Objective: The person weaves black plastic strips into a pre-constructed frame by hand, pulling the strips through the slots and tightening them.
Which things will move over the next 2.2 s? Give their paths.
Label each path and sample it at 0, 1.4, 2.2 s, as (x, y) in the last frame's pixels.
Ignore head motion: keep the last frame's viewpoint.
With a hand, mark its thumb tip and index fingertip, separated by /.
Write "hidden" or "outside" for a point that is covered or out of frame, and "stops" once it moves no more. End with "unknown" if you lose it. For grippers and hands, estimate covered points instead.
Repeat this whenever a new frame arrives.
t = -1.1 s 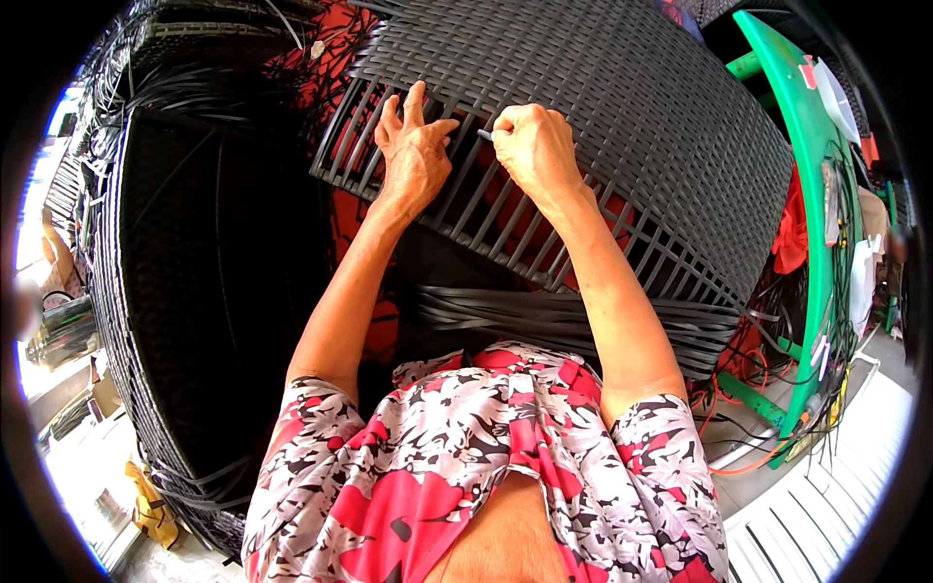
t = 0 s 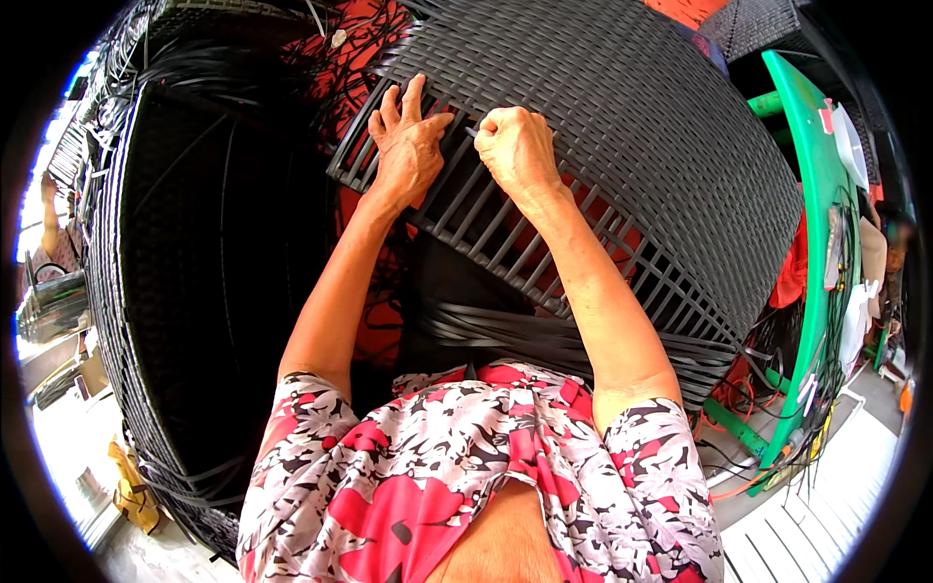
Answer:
black plastic weaving strip: (472, 131) (414, 106) (399, 99)
left hand: (433, 134)/(449, 119) (402, 99)/(397, 97) (385, 100)/(380, 95)
right hand: (483, 127)/(485, 134) (425, 106)/(430, 104) (401, 105)/(408, 112)

